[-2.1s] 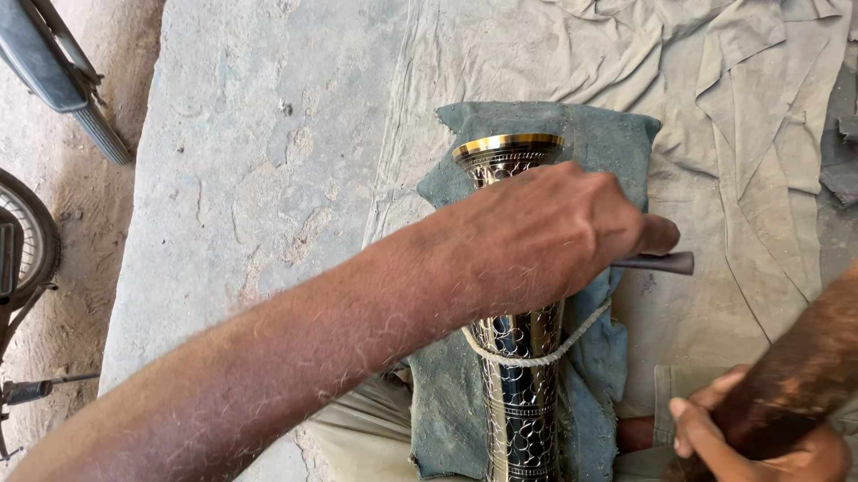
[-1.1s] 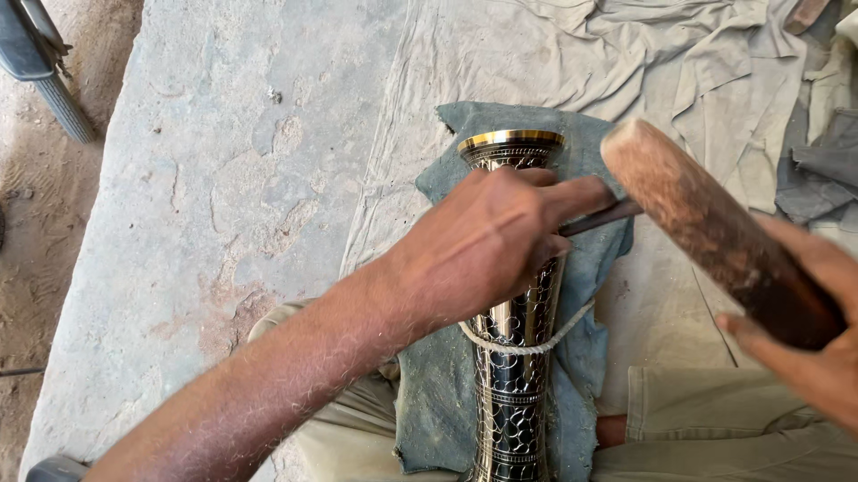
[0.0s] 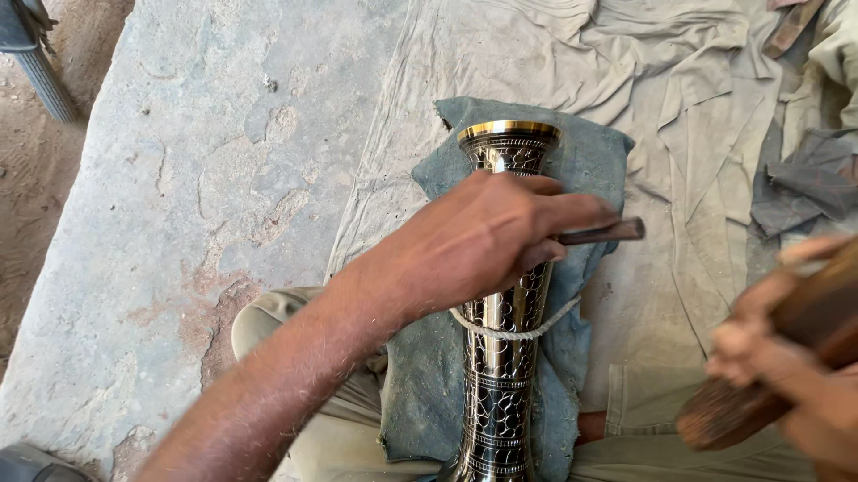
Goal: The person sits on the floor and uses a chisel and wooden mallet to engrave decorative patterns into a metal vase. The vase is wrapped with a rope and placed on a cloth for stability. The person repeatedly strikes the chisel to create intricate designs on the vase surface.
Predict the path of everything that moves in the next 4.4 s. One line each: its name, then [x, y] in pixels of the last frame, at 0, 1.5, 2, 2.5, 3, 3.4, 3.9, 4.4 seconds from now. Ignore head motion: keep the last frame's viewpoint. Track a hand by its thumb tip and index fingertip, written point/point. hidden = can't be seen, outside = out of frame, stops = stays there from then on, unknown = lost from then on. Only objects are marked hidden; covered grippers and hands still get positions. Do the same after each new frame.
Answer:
small steel chisel: [590, 236] [588, 236] [544, 200] [490, 197] [576, 218] [594, 241] [597, 269] [574, 223]
wooden stick mallet: [798, 341] [721, 285] [717, 187] [636, 134] outside [746, 292] [783, 348] [813, 383]
left hand: [572, 230]/[608, 206] [566, 230]/[616, 213] [545, 231]/[552, 171] [512, 226]/[485, 184] [562, 243]/[588, 189] [577, 235]/[622, 215] [584, 240]/[621, 243] [557, 250]/[582, 205]
right hand: [695, 322]/[721, 277] [705, 349]/[742, 327] [757, 225]/[755, 167] [716, 144]/[671, 65] [773, 227]/[794, 167] [710, 371]/[735, 336] [668, 392]/[693, 376] [757, 324]/[793, 321]

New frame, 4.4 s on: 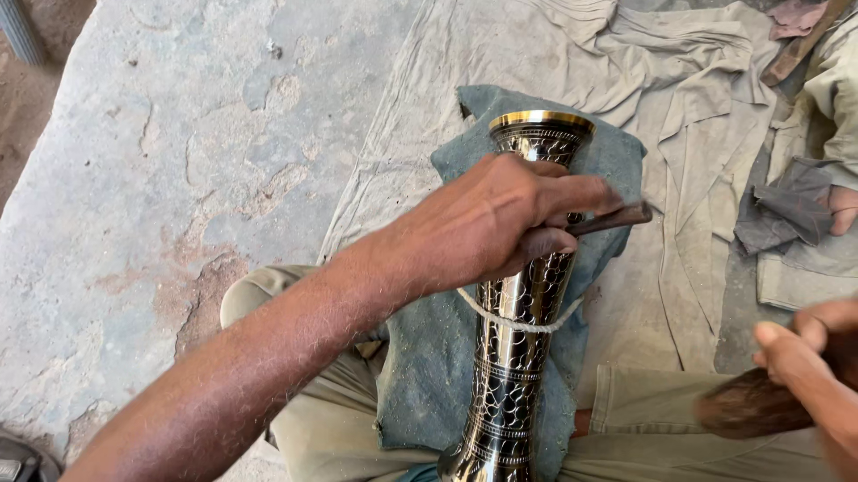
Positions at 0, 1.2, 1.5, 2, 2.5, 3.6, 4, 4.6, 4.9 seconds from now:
small steel chisel: [599, 224] [534, 169] [522, 174] [535, 178] [602, 202] [523, 177] [504, 191] [294, 302] [348, 256]
wooden stick mallet: [784, 395] outside [695, 97] [823, 50] [774, 317] [681, 144] [822, 5] [657, 296] [684, 298]
left hand: [579, 248]/[608, 206] [550, 204]/[529, 163] [543, 200]/[517, 168] [551, 208]/[534, 155] [582, 229]/[616, 178] [538, 207]/[521, 158] [530, 200]/[502, 180] [311, 298]/[299, 279] [360, 265]/[351, 252]
right hand: [738, 336]/[771, 336] [764, 217]/[773, 187] [770, 161]/[780, 127] [751, 167]/[767, 144] [708, 330]/[715, 330] [757, 168]/[729, 102] [731, 115]/[699, 46] [607, 277]/[619, 266] [619, 277]/[611, 265]

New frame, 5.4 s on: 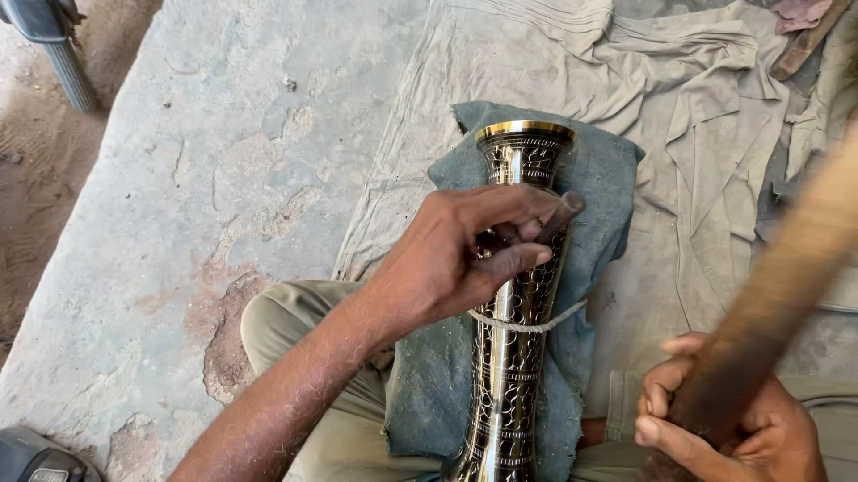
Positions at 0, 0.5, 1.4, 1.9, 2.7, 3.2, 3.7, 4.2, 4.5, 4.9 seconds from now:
small steel chisel: [555, 222] [590, 236] [602, 284] [573, 233] [502, 229] [552, 227] [572, 235] [596, 283] [588, 273] [567, 240]
wooden stick mallet: [764, 301] [838, 429] [807, 418] [819, 256] [638, 182] outside [851, 195] [780, 362] [837, 420] [799, 241]
left hand: [543, 260]/[563, 205] [559, 266]/[602, 212] [582, 272]/[633, 268] [559, 263]/[582, 219] [518, 254]/[489, 206] [545, 261]/[551, 209] [556, 261]/[577, 200] [569, 273]/[620, 261] [573, 279]/[609, 260] [550, 273]/[574, 221]
right hand: [667, 414]/[688, 349] [749, 398]/[780, 381] [701, 398]/[739, 394] [780, 356]/[794, 325] [687, 172]/[641, 100] [760, 195]/[752, 144] [762, 335]/[790, 296] [722, 407]/[746, 393] [735, 400]/[767, 386] [783, 326]/[810, 305]

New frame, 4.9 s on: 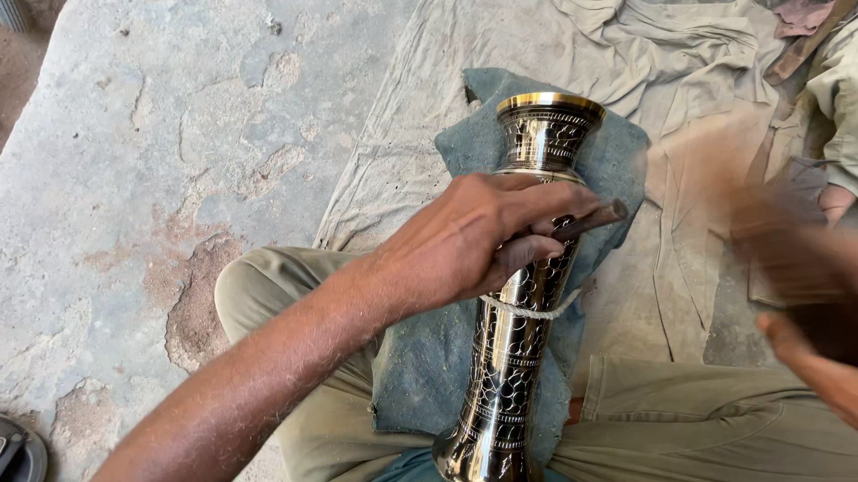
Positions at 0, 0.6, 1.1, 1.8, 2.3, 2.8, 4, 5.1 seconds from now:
small steel chisel: [583, 224] [517, 209] [550, 203] [605, 262] [596, 289] [541, 206] [541, 224] [556, 229]
wooden stick mallet: [771, 241] [677, 87] [828, 80] [796, 303] [682, 361] [799, 325] [767, 116] [691, 171]
left hand: [563, 256]/[592, 204] [527, 244]/[509, 187] [545, 246]/[545, 179] [584, 275]/[633, 248] [584, 273]/[626, 278] [541, 247]/[543, 193] [538, 258]/[536, 203] [554, 260]/[560, 204]
right hand: [745, 318]/[771, 301] [723, 190]/[751, 150] [754, 211]/[789, 149] [689, 386]/[711, 359] [650, 389]/[679, 373] [730, 323]/[751, 301] [738, 225]/[711, 154] [710, 290]/[731, 253]

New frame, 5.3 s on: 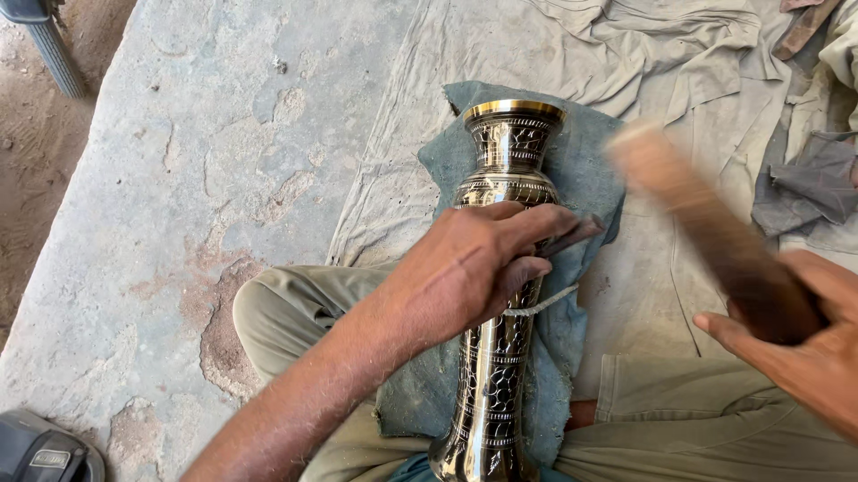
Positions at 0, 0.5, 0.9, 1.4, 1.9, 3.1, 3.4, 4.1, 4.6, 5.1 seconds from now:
small steel chisel: [566, 238] [588, 262] [506, 229] [535, 236] [542, 239] [563, 253] [560, 252] [585, 308] [445, 372] [535, 444]
wooden stick mallet: [717, 234] [772, 353] [702, 353] [766, 372] [678, 215] [771, 259] [719, 290] [669, 393] [577, 421] [573, 382]
left hand: [555, 268]/[573, 221] [560, 257]/[606, 236] [505, 266]/[506, 206] [526, 272]/[536, 212] [531, 269]/[544, 215] [546, 273]/[571, 224] [538, 281]/[567, 228] [577, 286]/[616, 284] [458, 390]/[458, 354] [517, 439]/[527, 446]
right hand: [713, 321]/[743, 311] [664, 395]/[690, 378] [683, 371]/[682, 341] [720, 367]/[709, 312] [700, 234]/[710, 224] [691, 336]/[717, 288] [677, 386]/[697, 357] [649, 441]/[668, 436] [592, 460]/[604, 407] [570, 430]/[545, 373]

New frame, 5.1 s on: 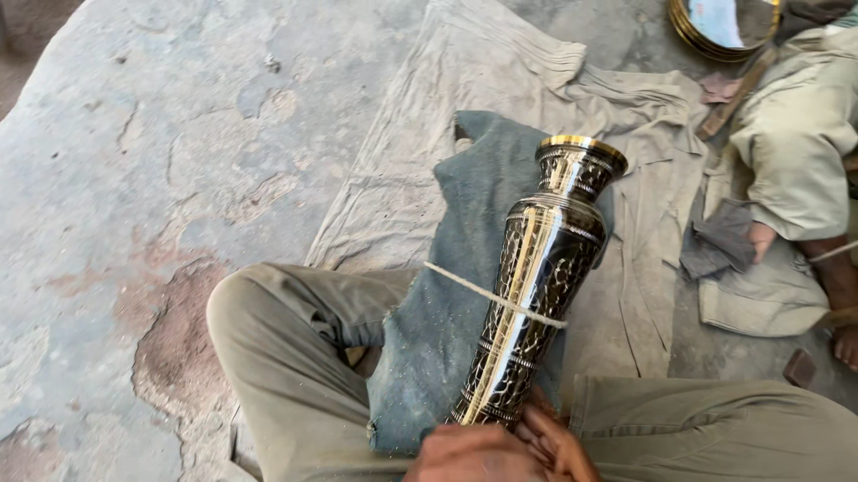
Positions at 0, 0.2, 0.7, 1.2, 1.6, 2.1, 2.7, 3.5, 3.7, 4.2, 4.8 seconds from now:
small steel chisel: [529, 452] [564, 481] [539, 277] [609, 246] [610, 287] [614, 314] [617, 271] [564, 228] [605, 245] [613, 285] [610, 310]
wooden stick mallet: [536, 402] [531, 412] [517, 449] [594, 403] [602, 393] [590, 396] [649, 436] [614, 233] [685, 226] [627, 368] [639, 402]
left hand: [516, 447]/[524, 454] [534, 470]/[541, 462] [546, 314]/[546, 277] [597, 266]/[617, 236] [604, 261]/[598, 264] [624, 285]/[629, 311] [599, 261]/[627, 257] [566, 259]/[568, 216] [598, 268]/[620, 231] [597, 283]/[628, 272] [621, 278]/[625, 308]
right hand: [536, 447]/[509, 393] [515, 448]/[509, 403] [555, 464]/[564, 426] [591, 423]/[591, 387] [542, 448]/[572, 412] [541, 437]/[560, 420] [607, 403]/[618, 408] [643, 312]/[654, 301] [645, 327]/[654, 312] [579, 432]/[601, 395] [556, 424]/[578, 410]

